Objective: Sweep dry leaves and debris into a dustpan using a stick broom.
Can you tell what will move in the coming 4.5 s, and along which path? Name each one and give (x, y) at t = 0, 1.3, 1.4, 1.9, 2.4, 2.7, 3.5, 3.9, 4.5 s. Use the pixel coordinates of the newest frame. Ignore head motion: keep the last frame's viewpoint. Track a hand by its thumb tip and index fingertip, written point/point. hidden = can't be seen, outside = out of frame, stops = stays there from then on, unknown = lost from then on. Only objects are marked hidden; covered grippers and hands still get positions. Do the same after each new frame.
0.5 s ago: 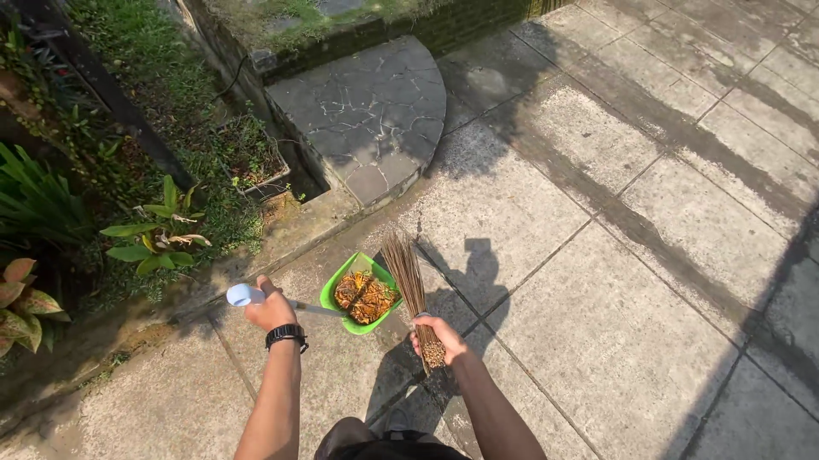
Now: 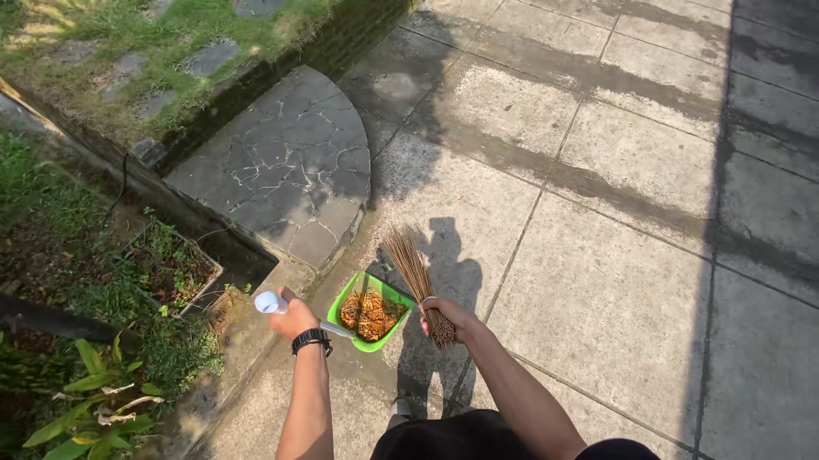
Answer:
green long-handled dustpan: (365, 314) (471, 103) (473, 90) (494, 43) (495, 8) (478, 5) (453, 3) outside outside
brown stick broom: (418, 284) (517, 102) (519, 84) (535, 35) (523, 9) (513, 4) (481, 24) outside outside
left hand: (283, 287)/(293, 297) (420, 77)/(424, 89) (427, 65)/(430, 75) (454, 21)/(456, 31) (458, 7)/(465, 13) (458, 9)/(465, 15) (448, 4)/(454, 9) outside outside
right hand: (422, 306)/(424, 311) (521, 111)/(520, 116) (525, 99)/(524, 104) (542, 48)/(543, 54) (533, 19)/(534, 21) (528, 8)/(527, 13) (508, 13)/(493, 17) outside outside

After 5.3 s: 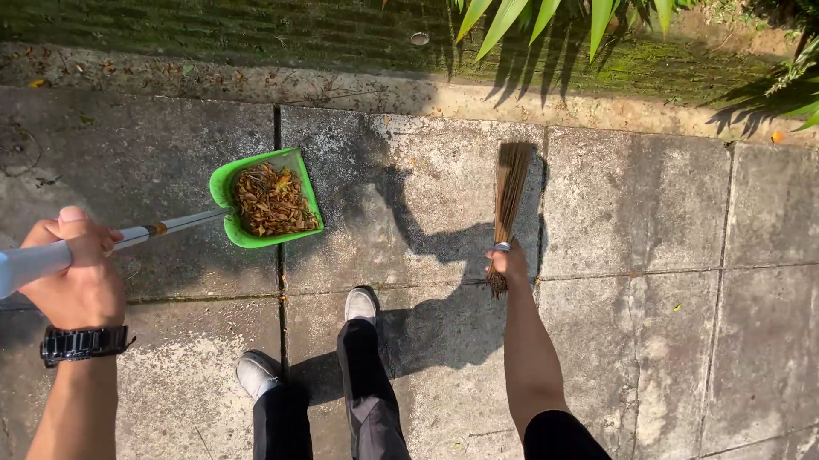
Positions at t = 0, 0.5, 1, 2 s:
green long-handled dustpan: (262, 199) (271, 179) (244, 180) outside
brown stick broom: (507, 215) (402, 250) (368, 223) (109, 200)
left hand: (74, 221)/(97, 245) (89, 192)/(110, 214) (95, 173)/(116, 201) outside
right hand: (486, 254)/(501, 240) (430, 313)/(444, 274) (419, 286)/(416, 245) (176, 241)/(162, 198)

